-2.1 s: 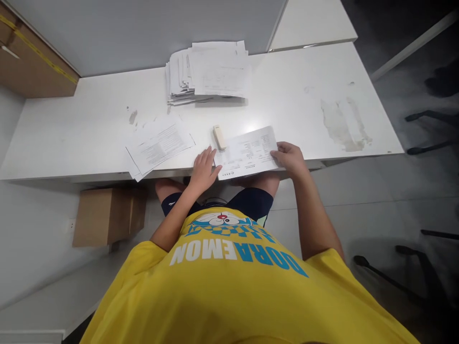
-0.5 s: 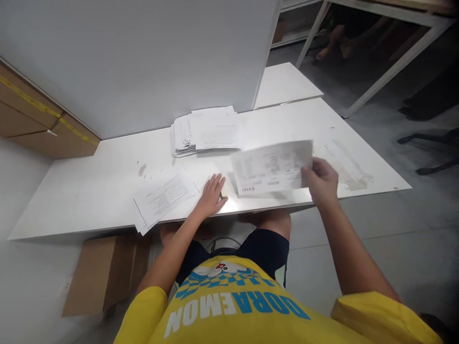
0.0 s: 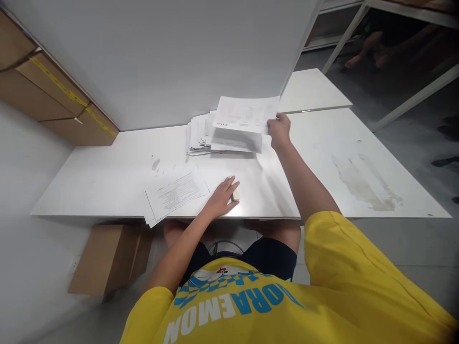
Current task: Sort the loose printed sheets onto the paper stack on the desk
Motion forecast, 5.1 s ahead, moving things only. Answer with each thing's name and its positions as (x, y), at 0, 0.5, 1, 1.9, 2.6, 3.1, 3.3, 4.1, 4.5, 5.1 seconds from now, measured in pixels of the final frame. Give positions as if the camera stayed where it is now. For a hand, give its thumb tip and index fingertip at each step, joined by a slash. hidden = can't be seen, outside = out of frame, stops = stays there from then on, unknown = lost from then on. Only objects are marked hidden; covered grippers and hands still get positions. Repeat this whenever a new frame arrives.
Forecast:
printed sheets with tables: (245, 115) (230, 129) stops
printed form sheets with bold heading: (177, 193) (177, 193) (177, 193) (185, 185) (193, 217) (188, 212) (185, 218) (182, 220) (206, 215) (205, 219)
left hand: (240, 200)/(241, 182) (241, 200)/(241, 182) (242, 201)/(241, 183) (241, 201)/(242, 184) (173, 232)/(178, 231) (155, 223)/(162, 225) (140, 226)/(138, 219) (162, 233)/(161, 224) (189, 235)/(178, 228) (180, 231)/(180, 231)
right hand: (268, 116)/(268, 112) (236, 154)/(237, 141) (217, 160)/(214, 146) (207, 189)/(204, 190) (214, 233)/(209, 233) (228, 230)/(219, 226) (226, 229)/(213, 222) (221, 231)/(213, 222) (236, 223)/(232, 232) (227, 232)/(226, 226)

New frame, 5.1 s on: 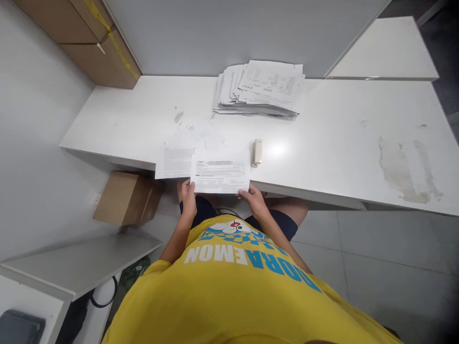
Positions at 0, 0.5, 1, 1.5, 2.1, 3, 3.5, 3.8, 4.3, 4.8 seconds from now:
printed form sheets with bold heading: (220, 174) (232, 165) (263, 155) (262, 163) (269, 182) (283, 182) (290, 180) (289, 175) (285, 174) (282, 175)
left hand: (194, 182)/(193, 183) (205, 187)/(201, 187) (235, 160)/(227, 153) (232, 177)/(226, 166) (233, 185)/(228, 167) (242, 180)/(248, 173) (251, 177)/(254, 169) (259, 169)/(265, 157) (253, 166)/(267, 151) (251, 168)/(267, 156)
right hand: (239, 189)/(237, 186) (257, 180)/(252, 175) (280, 167)/(283, 158) (285, 172)/(282, 169) (290, 187)/(290, 182) (308, 189)/(307, 183) (313, 187)/(312, 181) (310, 184)/(310, 178) (305, 182)/(303, 176) (304, 184)/(301, 179)

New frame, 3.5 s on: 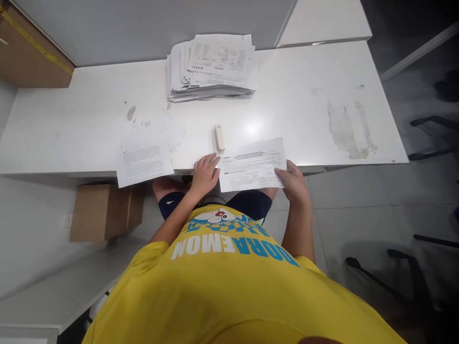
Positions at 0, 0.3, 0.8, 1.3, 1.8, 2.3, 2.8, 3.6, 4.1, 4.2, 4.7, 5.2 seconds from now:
printed form sheets with bold heading: (252, 165) (250, 162) (247, 160) (245, 162) (243, 166) (295, 142) (227, 62) stops
printed sheets with text paragraphs: (144, 161) (144, 161) (144, 161) (144, 161) (144, 161) (144, 161) (144, 161) (144, 161) (144, 158) (148, 158) (146, 164) (126, 177)
left hand: (218, 169)/(220, 160) (222, 161)/(227, 147) (218, 158)/(227, 141) (217, 160)/(229, 145) (216, 157)/(226, 144) (224, 154)/(226, 140) (222, 157)/(227, 141) (194, 180)/(197, 162) (150, 174)/(152, 164) (158, 173)/(157, 161) (145, 187)/(158, 172) (120, 193)/(131, 178)
right hand: (273, 168)/(273, 161) (271, 165)/(271, 159) (266, 165)/(265, 158) (266, 166)/(264, 162) (264, 170)/(261, 167) (317, 155)/(319, 153) (251, 70)/(248, 63) (189, 151)/(187, 138) (187, 161)/(176, 161) (185, 158)/(174, 156) (194, 162)/(174, 157) (189, 158)/(176, 151)

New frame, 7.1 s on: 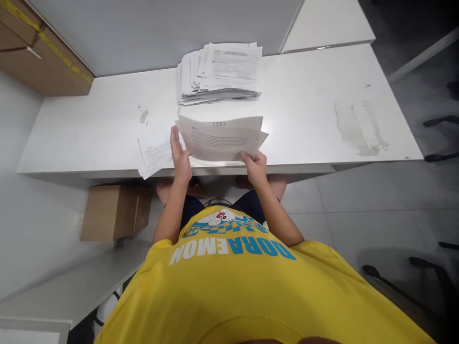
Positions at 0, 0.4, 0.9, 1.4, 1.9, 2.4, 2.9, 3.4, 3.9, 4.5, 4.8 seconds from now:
printed sheets with text paragraphs: (221, 139) (230, 143) (233, 140) (245, 171) (260, 156) (260, 150) (267, 160) (251, 68) (230, 70) stops
printed sheet with dense text: (158, 150) (158, 150) (158, 150) (158, 150) (158, 150) (158, 150) (158, 150) (158, 150) (158, 150) (170, 155) (186, 168)
left hand: (191, 146)/(176, 127) (201, 145)/(202, 139) (204, 151)/(204, 146) (209, 160)/(215, 155) (231, 146)/(232, 141) (243, 130)/(241, 120) (239, 122)/(239, 117) (232, 150)/(233, 134) (236, 149)/(237, 135) (183, 174)/(188, 164) (192, 188)/(203, 183)
right hand: (241, 152)/(238, 154) (249, 149)/(249, 148) (252, 152)/(250, 148) (269, 177)/(266, 173) (283, 163)/(281, 161) (282, 156)/(281, 157) (298, 170)/(294, 171) (275, 84)/(275, 82) unknown

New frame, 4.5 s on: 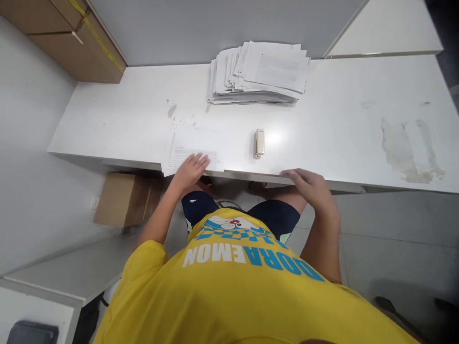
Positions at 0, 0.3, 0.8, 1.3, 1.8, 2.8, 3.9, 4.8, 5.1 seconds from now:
lightly printed sheets with list: hidden hidden (197, 143) (186, 127) (199, 132) (224, 170) (215, 174) (234, 151) (237, 152)
printed sheet with dense text: (196, 150) (215, 166) (242, 168) (233, 173) (232, 171) hidden hidden hidden hidden
left hand: (205, 171)/(211, 161) (214, 187)/(225, 183) (198, 157)/(183, 139) (178, 140)/(171, 129) (191, 144)/(188, 141) (210, 181)/(207, 182) (194, 180)/(193, 176) (204, 159)/(200, 155) (210, 157)/(200, 151)
right hand: (287, 173)/(282, 174) (236, 183)/(229, 181) (260, 175)/(259, 174) (253, 179)/(250, 179) (252, 178)/(249, 177) (245, 172)/(233, 174) (234, 188)/(236, 173) (254, 167)/(254, 167) (256, 168)/(255, 163)

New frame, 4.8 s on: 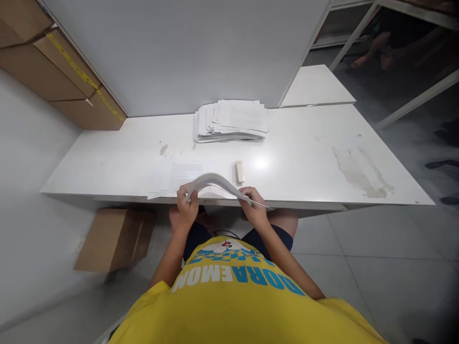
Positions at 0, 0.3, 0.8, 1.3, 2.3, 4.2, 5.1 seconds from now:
lightly printed sheets with list: (219, 183) (222, 183) (238, 206) (243, 196) (262, 194) (248, 115) (248, 115)
faintly printed text sheet: (183, 174) (183, 174) (183, 174) (183, 174) (183, 174) (183, 174) (197, 193)
left hand: (194, 191)/(191, 187) (200, 188)/(191, 183) (208, 198)/(210, 192) (215, 206)/(216, 207) (228, 199)/(228, 203) (250, 170)/(249, 159) (195, 206)/(202, 201)
right hand: (238, 195)/(239, 195) (241, 196)/(241, 191) (256, 200)/(255, 194) (268, 209)/(265, 197) (291, 203)/(286, 193) unknown

